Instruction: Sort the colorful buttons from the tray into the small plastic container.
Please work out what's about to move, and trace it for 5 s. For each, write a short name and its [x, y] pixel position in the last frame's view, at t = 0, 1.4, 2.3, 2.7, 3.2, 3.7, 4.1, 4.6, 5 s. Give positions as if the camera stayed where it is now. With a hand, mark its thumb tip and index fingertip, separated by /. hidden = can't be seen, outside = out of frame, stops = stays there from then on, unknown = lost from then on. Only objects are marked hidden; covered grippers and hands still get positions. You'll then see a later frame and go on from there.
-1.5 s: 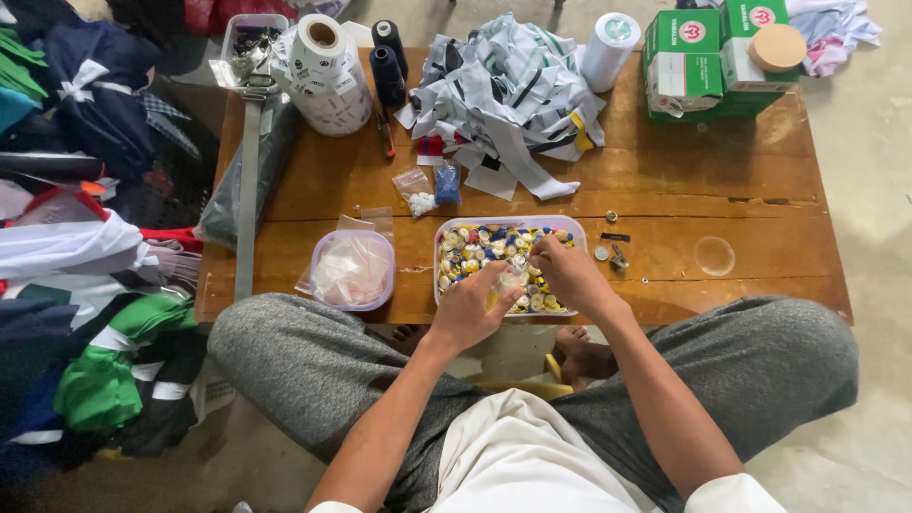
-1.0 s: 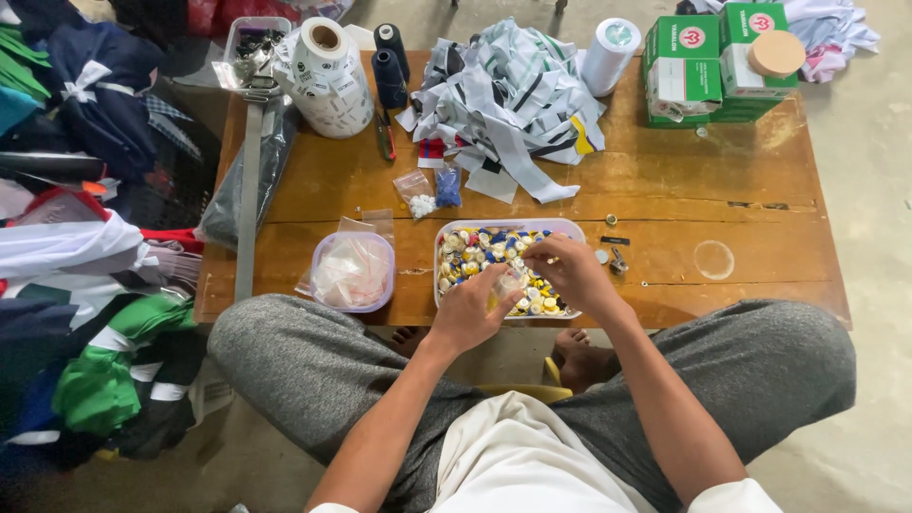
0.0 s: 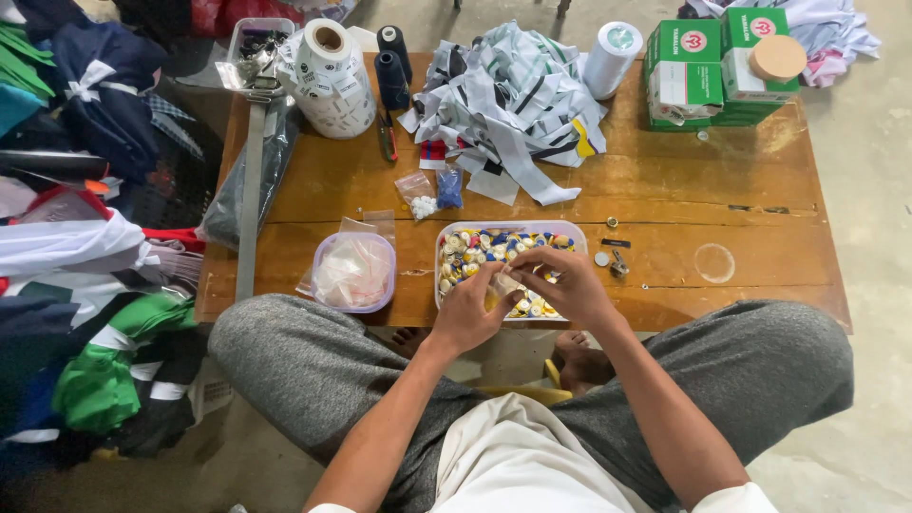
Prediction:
left hand: [520, 296]/[507, 272] [525, 306]/[517, 287] [527, 306]/[520, 282] [531, 316]/[523, 292] [528, 314]/[519, 288] [532, 311]/[523, 290] [529, 313]/[524, 291] [526, 311]/[525, 289] [525, 298]/[524, 292]

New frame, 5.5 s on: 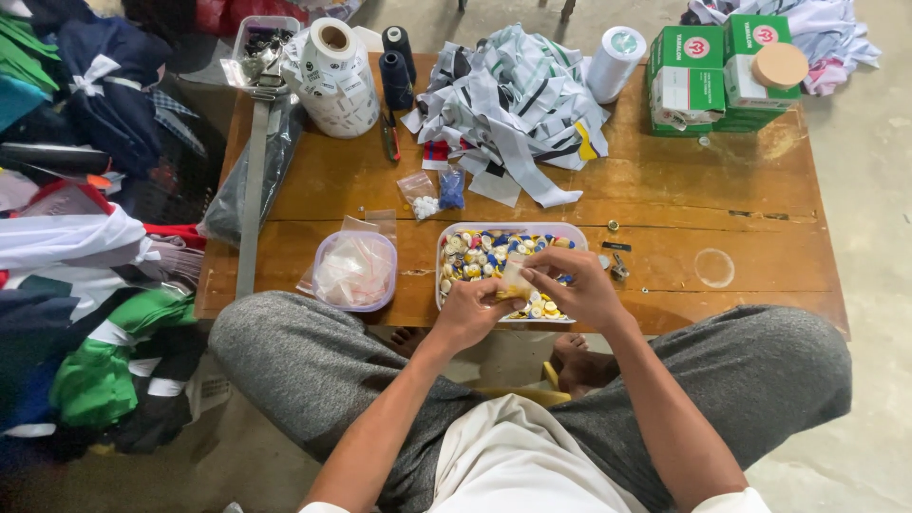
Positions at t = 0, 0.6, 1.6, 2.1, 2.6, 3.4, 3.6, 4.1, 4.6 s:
small clear plastic bag with yellow buttons: [514, 279] [498, 282] [467, 266] [471, 269] [480, 273] [482, 274] [481, 275] [485, 277] [496, 284]
left hand: [530, 303]/[520, 300] [526, 295]/[506, 264] [495, 262]/[474, 242] [495, 266]/[477, 245] [504, 276]/[484, 254] [506, 278]/[484, 256] [508, 279]/[486, 257] [509, 283]/[486, 260] [517, 292]/[498, 264]
right hand: [525, 272]/[516, 263] [517, 291]/[504, 277] [503, 283]/[493, 262] [514, 293]/[508, 282] [529, 274]/[524, 259] [501, 289]/[497, 285] [513, 286]/[502, 283] [546, 257]/[537, 251] [529, 263]/[523, 255]

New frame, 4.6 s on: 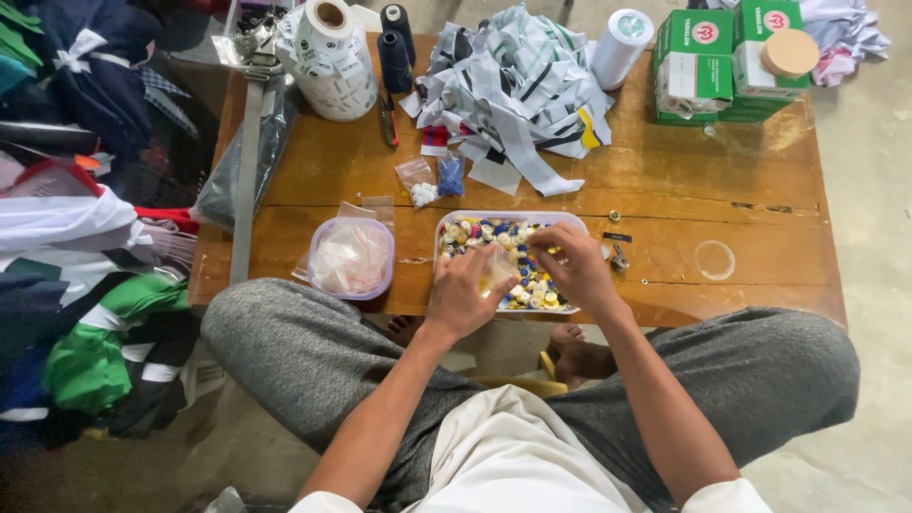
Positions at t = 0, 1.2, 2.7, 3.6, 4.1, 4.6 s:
right hand: [531, 251]/[525, 242] [513, 281]/[500, 256] [527, 260]/[520, 238] [528, 257]/[521, 248] [520, 268]/[517, 252] [521, 263]/[514, 253]

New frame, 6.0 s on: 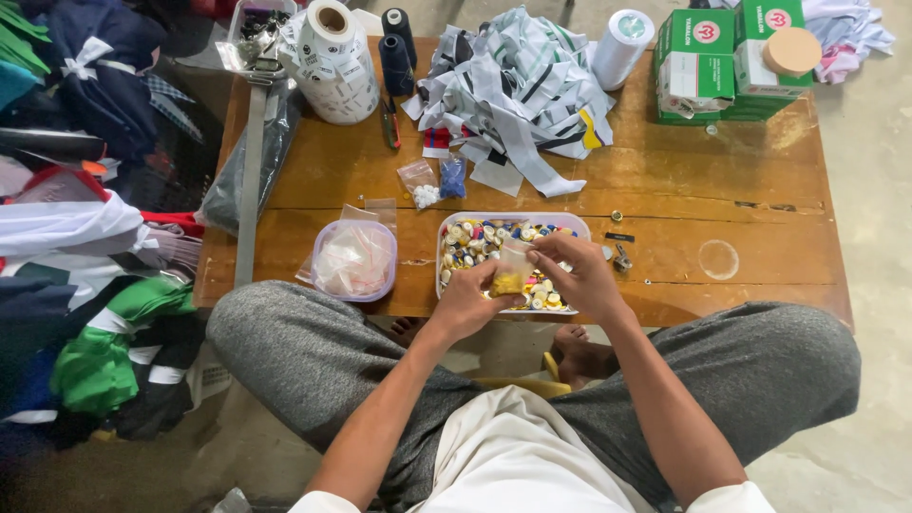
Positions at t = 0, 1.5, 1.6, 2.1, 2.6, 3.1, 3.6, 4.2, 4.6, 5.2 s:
small clear plastic bag with yellow buttons: [512, 269] [517, 269] [512, 270] [494, 274] [482, 265] [484, 267] [486, 268] [501, 277] [501, 276] [508, 271]
left hand: [526, 304]/[517, 276] [530, 299]/[528, 289] [534, 296]/[528, 276] [525, 288]/[502, 246] [510, 273]/[491, 245] [508, 267]/[495, 243] [511, 269]/[499, 248] [524, 290]/[509, 261] [522, 284]/[512, 263] [528, 301]/[513, 277]
right hand: [530, 257]/[524, 247] [532, 258]/[527, 255] [528, 262]/[526, 259] [509, 277]/[504, 276] [547, 237]/[540, 226] [516, 278]/[509, 272] [521, 267]/[515, 262] [517, 265]/[514, 255] [515, 268]/[509, 261] [520, 264]/[519, 255]

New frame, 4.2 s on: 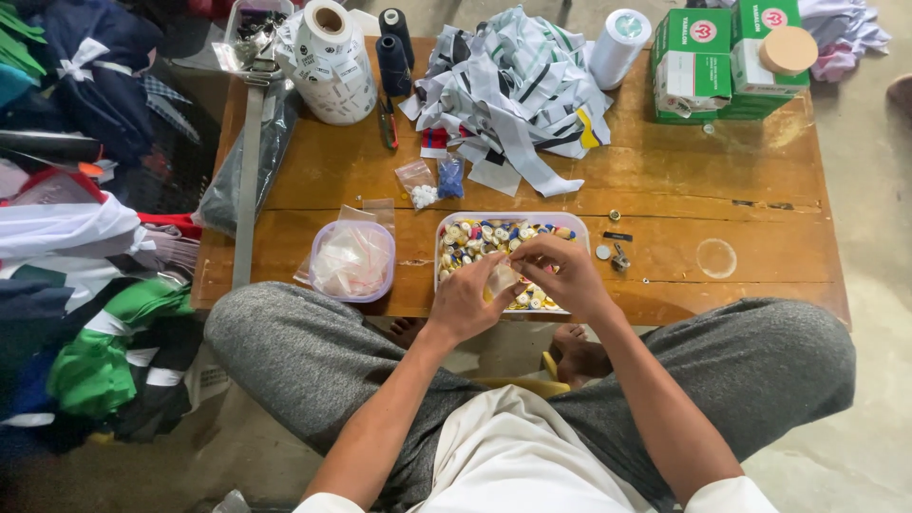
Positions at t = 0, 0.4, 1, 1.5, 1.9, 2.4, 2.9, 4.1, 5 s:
small clear plastic bag with yellow buttons: [500, 278] [501, 277] [507, 272] [501, 269] [500, 272] [496, 274] [489, 272] [490, 273] [483, 267]
left hand: [523, 291]/[508, 261] [522, 285]/[511, 264] [528, 302]/[512, 278] [519, 292]/[508, 278] [515, 286]/[504, 282] [528, 289]/[511, 264] [526, 280]/[500, 260] [519, 278]/[506, 264] [510, 267]/[498, 259]
right hand: [516, 265]/[513, 255] [514, 269]/[508, 262] [520, 265]/[519, 256] [519, 266]/[515, 257] [519, 267]/[510, 253] [517, 270]/[507, 259] [526, 249]/[514, 231] [511, 284]/[510, 275] [534, 245]/[520, 233]

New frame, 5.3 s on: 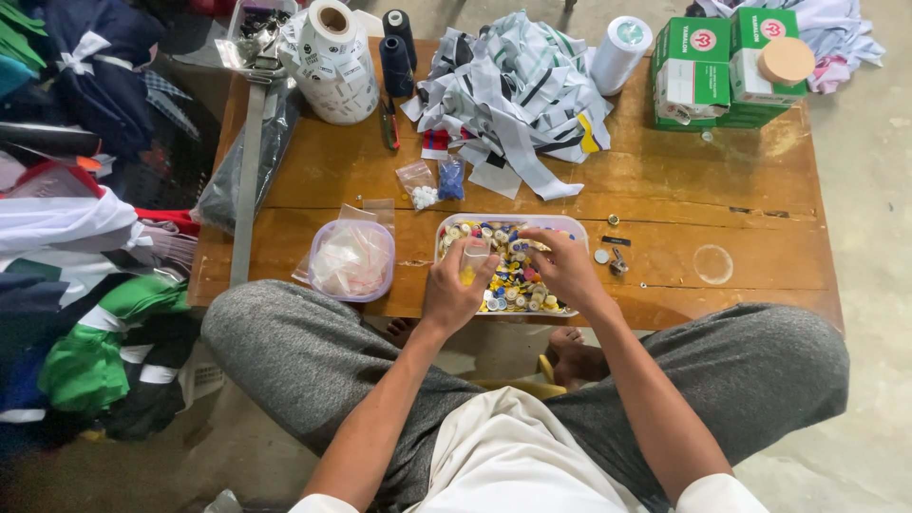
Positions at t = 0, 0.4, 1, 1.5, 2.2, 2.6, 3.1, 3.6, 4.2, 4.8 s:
small clear plastic bag with yellow buttons: [473, 262] [476, 263] [479, 262] [483, 266] [498, 273] [497, 272] [494, 275] stops
left hand: [500, 259]/[486, 249] [505, 261]/[488, 248] [506, 262]/[489, 249] [512, 267]/[493, 252] [518, 284]/[504, 259] [518, 281]/[506, 257] stops
right hand: [531, 252]/[518, 232] [521, 266]/[515, 256] [513, 268]/[517, 265] [519, 252]/[522, 246] [516, 256]/[515, 253] [520, 254]/[515, 245] [497, 301]/[508, 276] [507, 280]/[514, 275] [522, 260]/[514, 246] [529, 254]/[515, 243]

